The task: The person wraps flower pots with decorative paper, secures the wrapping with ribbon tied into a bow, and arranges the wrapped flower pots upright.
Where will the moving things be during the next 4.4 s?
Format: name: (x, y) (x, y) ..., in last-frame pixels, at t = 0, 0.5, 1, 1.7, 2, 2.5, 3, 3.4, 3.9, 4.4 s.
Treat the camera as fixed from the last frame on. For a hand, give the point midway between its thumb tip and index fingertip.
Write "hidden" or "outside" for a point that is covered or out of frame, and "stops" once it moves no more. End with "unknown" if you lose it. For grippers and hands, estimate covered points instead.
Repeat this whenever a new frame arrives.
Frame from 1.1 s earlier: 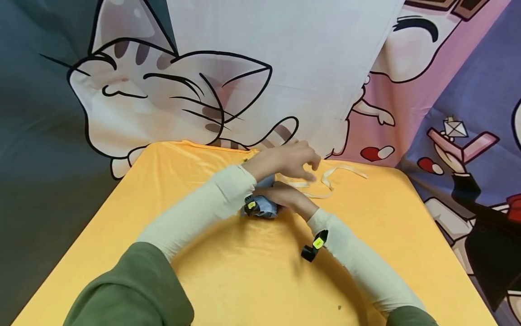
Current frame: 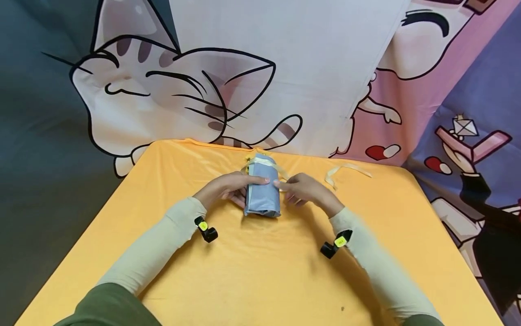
cream ribbon: (281, 173) (291, 185) (289, 171) (285, 175) (285, 175) (284, 174) (284, 179) stops
right hand: (278, 189) (312, 186) (331, 180) (356, 195) (363, 196) (370, 195) (367, 191) (331, 188) (319, 194) (327, 192)

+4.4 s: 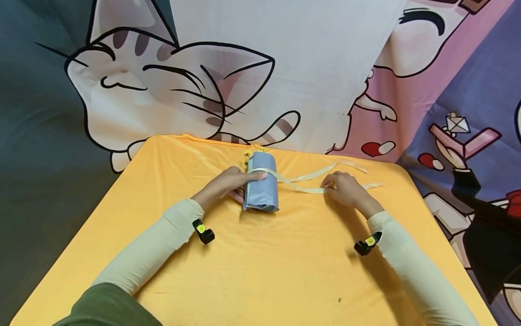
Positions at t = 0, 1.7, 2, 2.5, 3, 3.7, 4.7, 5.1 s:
cream ribbon: (282, 178) hidden (263, 166) stops

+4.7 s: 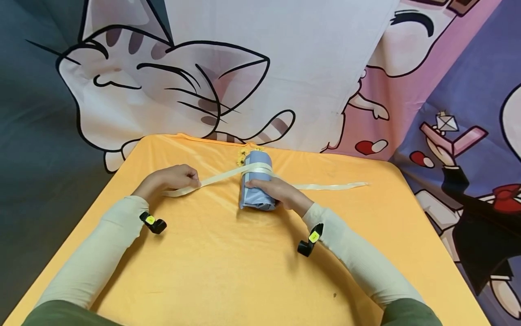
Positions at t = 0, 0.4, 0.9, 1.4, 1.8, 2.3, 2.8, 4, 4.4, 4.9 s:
left hand: (196, 186) (199, 184) (228, 177) (252, 167) (251, 169) (246, 179) (257, 183) stops
right hand: (250, 185) (249, 185) (249, 184) (249, 182) (248, 182) (248, 182) (250, 184) (265, 163) stops

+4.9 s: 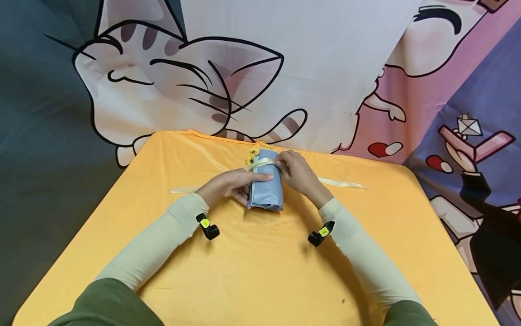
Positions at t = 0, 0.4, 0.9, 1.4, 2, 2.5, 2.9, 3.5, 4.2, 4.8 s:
cream ribbon: (265, 162) (264, 162) (265, 161) (267, 162) (266, 163) (268, 168) (269, 169) (274, 170) (271, 170) (269, 170)
right hand: (275, 163) (275, 164) (273, 166) (278, 159) (276, 170) (278, 166) (279, 167) (306, 176) unknown

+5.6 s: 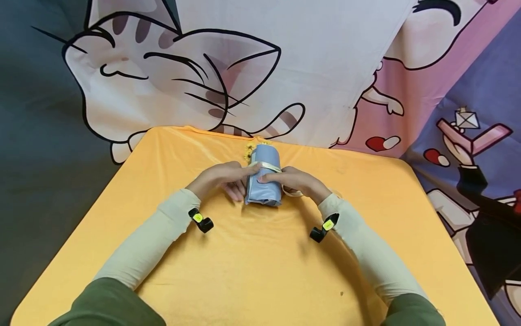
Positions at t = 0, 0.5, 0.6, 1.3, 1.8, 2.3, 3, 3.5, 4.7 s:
left hand: (254, 176) (247, 171) (246, 171) (235, 177) (236, 178) (237, 178) (247, 173) (245, 163) (263, 162)
right hand: (265, 184) (267, 185) (269, 184) (280, 181) (288, 182) (288, 179) (263, 167) stops

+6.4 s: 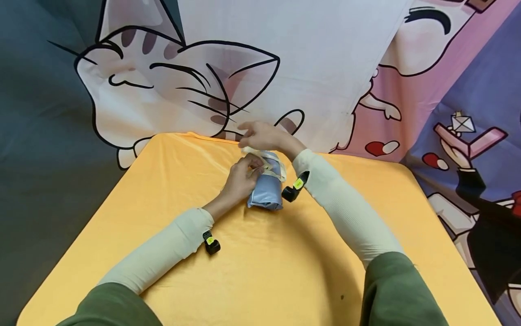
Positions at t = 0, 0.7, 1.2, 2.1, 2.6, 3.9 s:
cream ribbon: (268, 168) (266, 165) (265, 167) (258, 171) (258, 173) (264, 170)
left hand: (262, 167) (259, 168) (259, 169) (252, 149) (254, 180) (317, 208)

